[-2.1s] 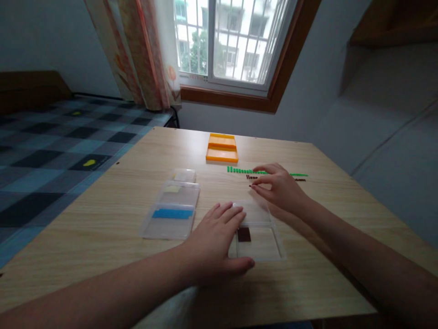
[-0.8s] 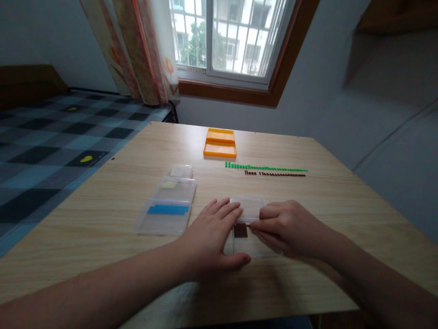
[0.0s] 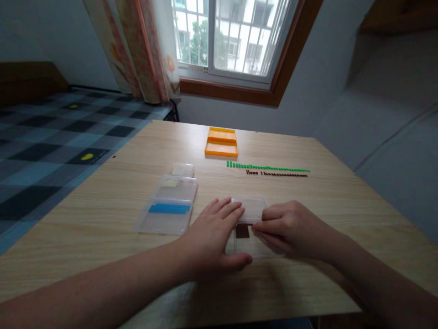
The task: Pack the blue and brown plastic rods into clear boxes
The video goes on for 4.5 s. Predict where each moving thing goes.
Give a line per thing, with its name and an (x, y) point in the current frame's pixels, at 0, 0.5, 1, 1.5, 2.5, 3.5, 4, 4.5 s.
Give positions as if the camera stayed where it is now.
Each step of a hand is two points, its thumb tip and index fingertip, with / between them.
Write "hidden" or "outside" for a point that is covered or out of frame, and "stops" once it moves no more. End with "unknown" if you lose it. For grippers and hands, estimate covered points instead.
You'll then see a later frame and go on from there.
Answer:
right hand: (259, 231)/(258, 238) (259, 240)/(258, 247) (258, 241)/(259, 248) (254, 253)/(245, 254) (251, 249)/(245, 252) (264, 242)/(260, 251) (276, 213)/(263, 220) (267, 178)/(255, 174)

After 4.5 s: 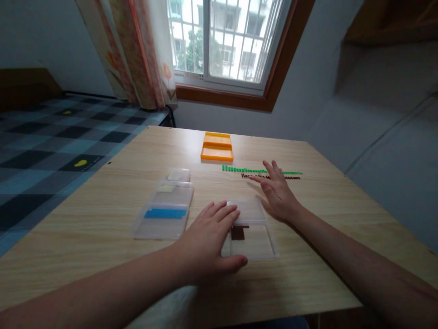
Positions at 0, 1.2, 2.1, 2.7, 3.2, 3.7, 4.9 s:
brown plastic rod: (244, 175) (244, 175) (245, 180) (251, 186) (259, 179) (257, 234) (247, 229)
brown plastic rod: (242, 175) (242, 175) (243, 181) (249, 187) stops
right hand: (262, 182)/(250, 177) (253, 176)/(245, 178) (247, 183)/(246, 183) (252, 187)/(252, 187) (259, 179)/(258, 179) (258, 231)/(258, 237) (255, 235)/(252, 242)

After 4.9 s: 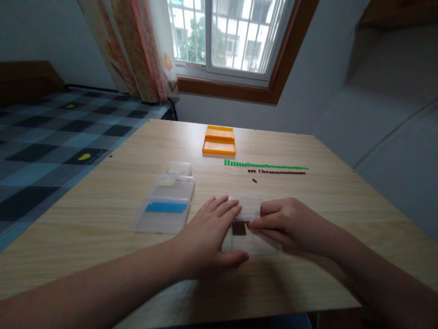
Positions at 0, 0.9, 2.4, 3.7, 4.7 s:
brown plastic rod: (255, 181) (255, 181) (254, 181) (252, 232) (248, 226)
right hand: (257, 231)/(254, 237) (261, 228)/(259, 236) (256, 182)/(253, 183) (263, 235)/(260, 245) (257, 231)/(254, 239)

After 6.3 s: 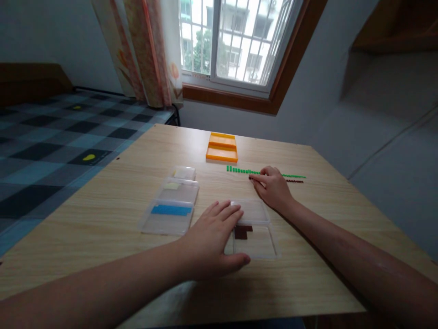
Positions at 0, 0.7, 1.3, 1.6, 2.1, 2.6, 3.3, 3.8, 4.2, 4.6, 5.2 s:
short brown plastic rod: (250, 177) (252, 183) (260, 197) (267, 202) (252, 239) (252, 239) (249, 235) stops
short brown plastic rod: (253, 177) (253, 177) (253, 177) (253, 177) (253, 177) (253, 177) (253, 177) (253, 177) (253, 177) (253, 178) (263, 198)
right hand: (254, 179)/(248, 178) (253, 183)/(251, 185) (262, 195)/(260, 199) (268, 202)/(265, 207) (257, 236)/(255, 246) (262, 241)/(263, 249) (259, 236)/(260, 243) (263, 219)/(258, 223) (260, 191)/(254, 180) (258, 185)/(251, 180) (265, 201)/(261, 203)

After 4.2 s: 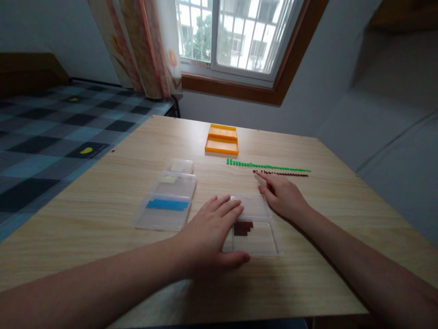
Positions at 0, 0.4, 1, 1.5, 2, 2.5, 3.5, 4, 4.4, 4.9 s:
short brown plastic rod: (255, 171) (254, 172) (264, 193) (270, 200) (257, 241) (256, 237) (249, 233) stops
right hand: (262, 186)/(256, 174) (259, 179)/(252, 174) (267, 196)/(262, 198) (271, 202)/(266, 206) (264, 237)/(259, 247) (265, 243)/(263, 251) (261, 240)/(255, 242) (262, 239)/(256, 243) (272, 191)/(263, 188) (264, 181)/(257, 171)

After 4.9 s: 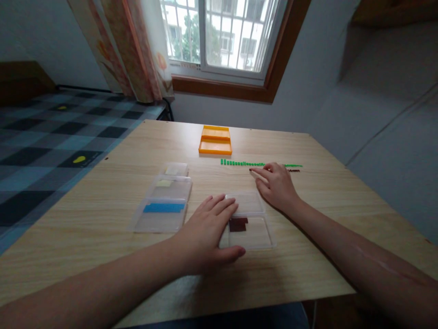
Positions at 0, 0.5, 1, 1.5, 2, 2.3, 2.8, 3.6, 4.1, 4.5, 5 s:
short brown plastic rod: (250, 169) (252, 177) (257, 180) (255, 228) (255, 229) (251, 228) (248, 227) stops
right hand: (258, 179)/(251, 170) (255, 179)/(251, 176) (259, 179)/(257, 181) (260, 227)/(258, 235) (264, 231)/(259, 237) (261, 232)/(257, 239) (257, 230)/(253, 237) (257, 228)/(254, 234) (256, 225)/(262, 234) (256, 224)/(258, 230) (268, 171)/(263, 162)

